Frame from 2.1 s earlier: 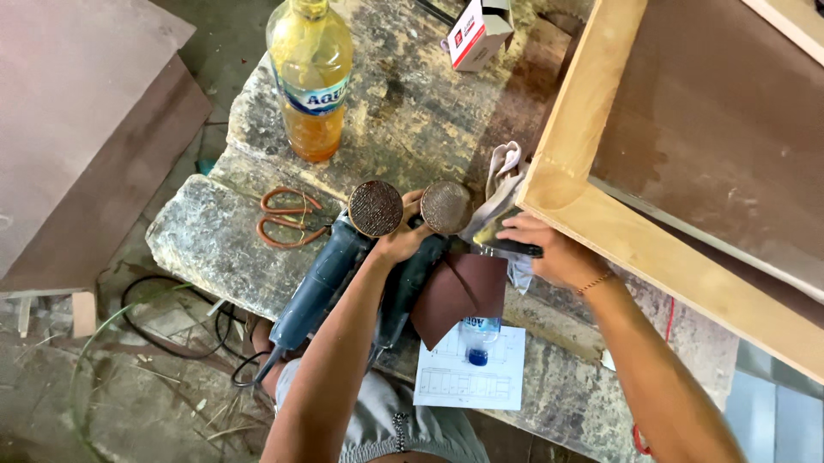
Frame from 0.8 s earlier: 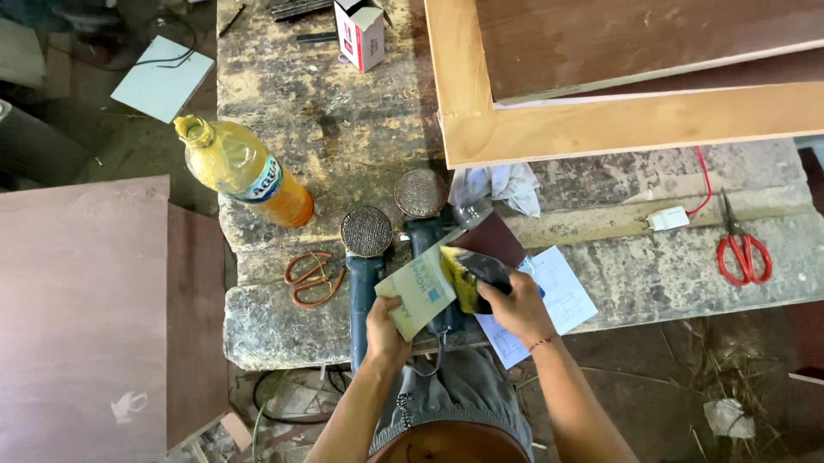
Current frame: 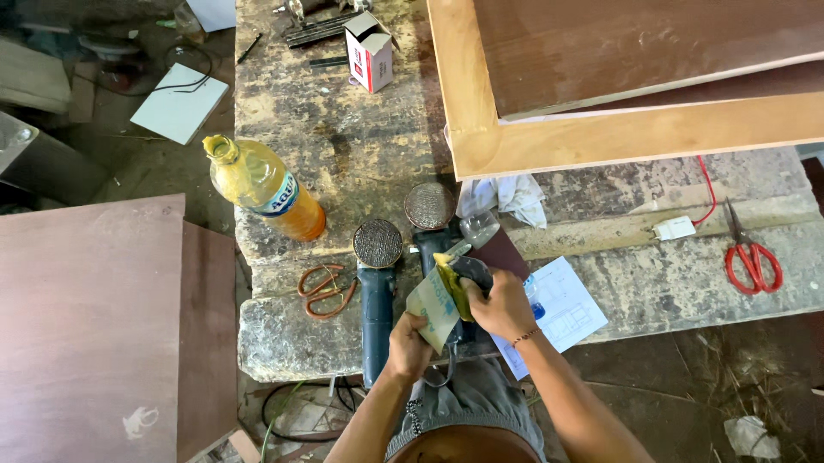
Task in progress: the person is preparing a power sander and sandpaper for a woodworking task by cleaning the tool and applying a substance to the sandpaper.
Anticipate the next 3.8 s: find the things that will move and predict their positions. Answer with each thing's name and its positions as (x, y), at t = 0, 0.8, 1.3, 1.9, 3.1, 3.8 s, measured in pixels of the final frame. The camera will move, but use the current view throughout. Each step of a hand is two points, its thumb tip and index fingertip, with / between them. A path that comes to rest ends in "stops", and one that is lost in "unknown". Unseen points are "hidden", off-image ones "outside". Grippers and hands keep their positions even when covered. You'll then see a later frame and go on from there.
black glue-coated scraper: (461, 279) (397, 272) (486, 288) (476, 297) (481, 370) (480, 285)
maroon sandpaper strip with green backing: (451, 291) (486, 266) (449, 285) (454, 284) (468, 278) (449, 293)
left hand: (425, 316)/(438, 307) (435, 336)/(438, 316) (409, 329)/(425, 298) (422, 325)/(438, 298) (410, 297)/(438, 281) (391, 303)/(425, 295)
right hand: (466, 281)/(478, 301) (409, 270)/(433, 292) (494, 297)/(503, 298) (485, 304)/(492, 318) (488, 365)/(493, 374) (486, 295)/(494, 307)

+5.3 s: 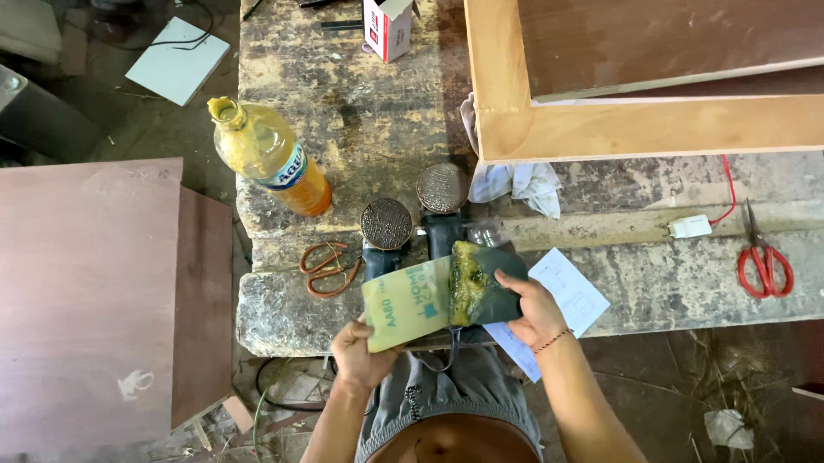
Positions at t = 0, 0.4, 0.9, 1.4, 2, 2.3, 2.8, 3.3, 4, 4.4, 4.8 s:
black glue-coated scraper: (487, 283) (474, 273) (474, 272) (521, 265) (506, 291) (486, 292) (486, 284) (493, 288) (520, 251) (449, 249) (417, 265)
maroon sandpaper strip with green backing: (425, 296) (428, 301) (441, 304) (444, 306) (457, 302) (457, 299) (453, 303) (509, 252) stops
large Aqua bottle of yellow glue: (273, 158) (273, 158) (273, 158) (273, 158) (273, 158) (273, 158) (273, 158) (273, 158) (271, 150) (223, 138) (170, 107)
left hand: (370, 332)/(390, 301) (362, 337)/(391, 294) (390, 296)/(407, 289) (407, 309)/(402, 274) (411, 311)/(428, 284) (412, 300)/(428, 279) (424, 293)/(437, 287) (408, 285)/(413, 276) (307, 145)/(227, 122) (286, 154)/(312, 121) (327, 146)/(329, 155)
right hand: (495, 272)/(488, 269) (478, 272)/(494, 295) (480, 271)/(488, 299) (529, 270)/(529, 288) (507, 292)/(533, 321) (487, 305)/(504, 320) (492, 293)/(499, 310) (500, 289)/(498, 309) (533, 250)/(523, 252) (473, 251)/(466, 222) (439, 255)/(424, 237)

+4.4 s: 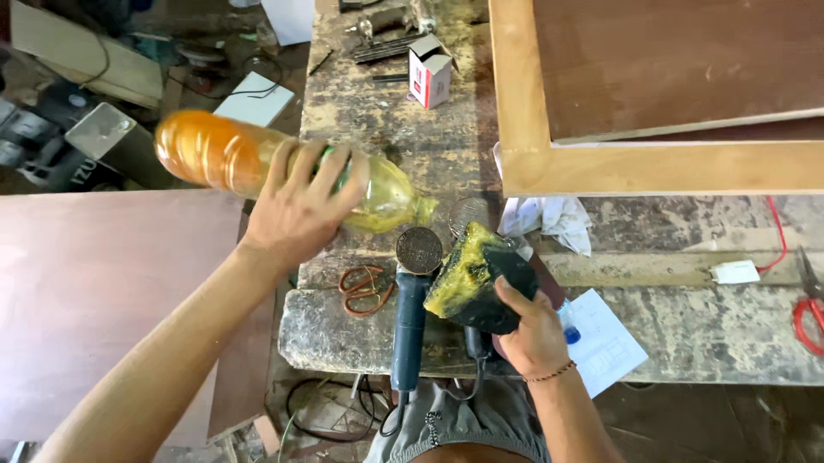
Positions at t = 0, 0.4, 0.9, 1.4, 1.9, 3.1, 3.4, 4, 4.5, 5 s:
black glue-coated scraper: (479, 279) (447, 292) (442, 302) (443, 307) (443, 310) (432, 315) (433, 314) (436, 305) (446, 279) (505, 265)
large Aqua bottle of yellow glue: (291, 171) (264, 144) (285, 154) (293, 158) (301, 155) (288, 156) (281, 155) (268, 155) (265, 193) (297, 182)
left hand: (339, 186)/(363, 159) (375, 179)/(376, 186) (362, 190)/(379, 199) (373, 215)/(389, 215) (376, 219)/(392, 222) (366, 200)/(373, 202) (356, 200)/(371, 199) (353, 204)/(361, 202) (342, 222)/(358, 189) (329, 204)/(277, 142)
right hand: (501, 281)/(496, 255) (468, 283)/(456, 266) (461, 289)/(449, 263) (464, 300)/(458, 273) (466, 305)/(460, 274) (450, 304)/(448, 272) (452, 304)/(446, 272) (453, 301)/(450, 274) (456, 294)/(469, 323) (520, 283)/(526, 242)

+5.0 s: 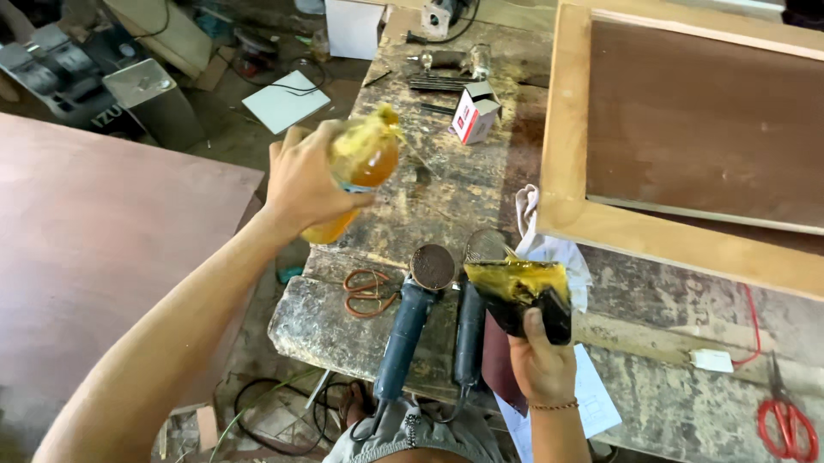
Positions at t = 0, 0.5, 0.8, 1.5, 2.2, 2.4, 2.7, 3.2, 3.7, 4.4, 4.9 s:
black glue-coated scraper: (521, 296) (606, 319) (577, 314) (487, 309) (607, 344) (625, 351) (654, 353) (607, 368) (529, 369) (526, 352) (517, 351)
maroon sandpaper strip with green backing: (500, 360) (500, 360) (500, 360) (500, 360) (500, 360) (500, 360) (500, 360) (498, 341) (491, 354) (507, 377) (508, 379)
large Aqua bottle of yellow glue: (350, 174) (366, 181) (357, 181) (365, 206) stops
left hand: (382, 198)/(352, 132) (397, 193)/(347, 150) (378, 198)/(327, 162) (363, 333)/(342, 294) (382, 387)/(363, 359) (525, 401)/(491, 353) (534, 396)/(533, 335) (453, 375)/(445, 324) (428, 390)/(441, 337) (457, 420)/(470, 382) (461, 430)/(470, 392)
right hand: (534, 314)/(544, 280) (620, 334)/(621, 305) (595, 328)/(602, 291) (502, 318)/(507, 284) (628, 342)/(633, 339) (643, 348)/(650, 345) (668, 345)/(676, 344) (616, 357)/(622, 355) (539, 365)/(532, 352) (525, 349)/(532, 340) (517, 350)/(535, 357)

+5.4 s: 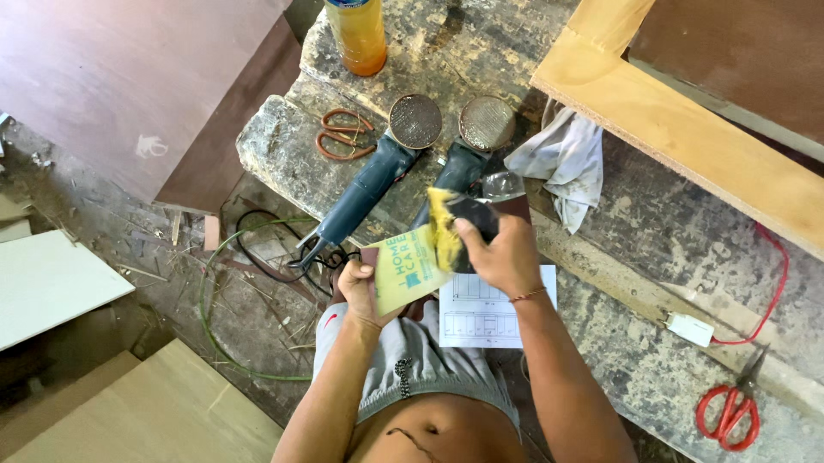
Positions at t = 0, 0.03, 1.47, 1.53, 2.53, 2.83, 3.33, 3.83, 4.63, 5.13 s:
black glue-coated scraper: (461, 228) (471, 228) (491, 256) (488, 253) (476, 236) (458, 230) (453, 228) (438, 217) (507, 255) (499, 250)
maroon sandpaper strip with green backing: (425, 261) (424, 259) (440, 243) (440, 243) (438, 246) (442, 250) (444, 253) (456, 273) (451, 248) (457, 242)
left hand: (366, 276)/(393, 247) (364, 274)/(391, 246) (353, 260)/(379, 228) (354, 261)/(379, 230) (374, 270)/(393, 249) (393, 260)/(415, 243) (426, 265)/(435, 258) (430, 274)/(439, 271) (390, 252)/(416, 219) (410, 245)/(434, 212)
right hand: (458, 221)/(472, 245) (467, 220)/(483, 247) (490, 249)/(514, 281) (486, 246)/(509, 273) (472, 229)/(491, 241) (459, 220)/(482, 246) (451, 210)/(466, 240) (442, 198)/(439, 207) (508, 251)/(513, 268) (494, 241)/(508, 258)

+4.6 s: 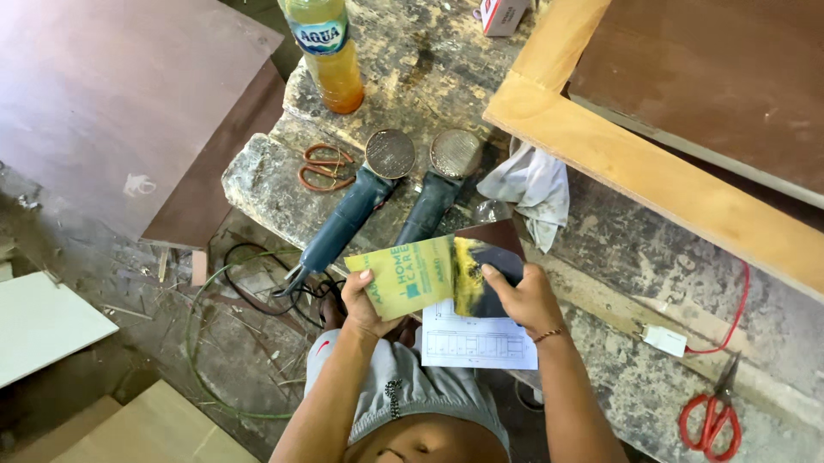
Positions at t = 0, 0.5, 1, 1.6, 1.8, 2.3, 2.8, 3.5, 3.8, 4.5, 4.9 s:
black glue-coated scraper: (487, 275) (478, 270) (465, 293) (441, 278) (467, 303) (465, 276) (476, 298) (483, 291) (478, 292) (532, 253) (476, 199)
maroon sandpaper strip with green backing: (431, 270) (436, 264) (459, 250) (458, 247) (451, 250) (464, 253) (480, 247) (483, 245) (478, 246) (447, 261) (449, 268)
left hand: (373, 277)/(398, 244) (391, 269)/(414, 236) (414, 256)/(434, 233) (403, 252)/(428, 228) (401, 252)/(425, 221) (434, 256)/(455, 238) (429, 231)/(457, 238) (441, 237)/(467, 238) (432, 239)/(449, 255) (430, 275)/(413, 244) (398, 270)/(399, 239)
right hand: (487, 271)/(493, 287) (472, 262)/(487, 278) (465, 283)/(472, 302) (456, 291)/(439, 277) (471, 301)/(466, 318) (464, 260)/(469, 288) (473, 273)/(470, 299) (486, 273)/(482, 265) (482, 274)/(476, 270) (542, 245)/(537, 250) (481, 209)/(477, 204)

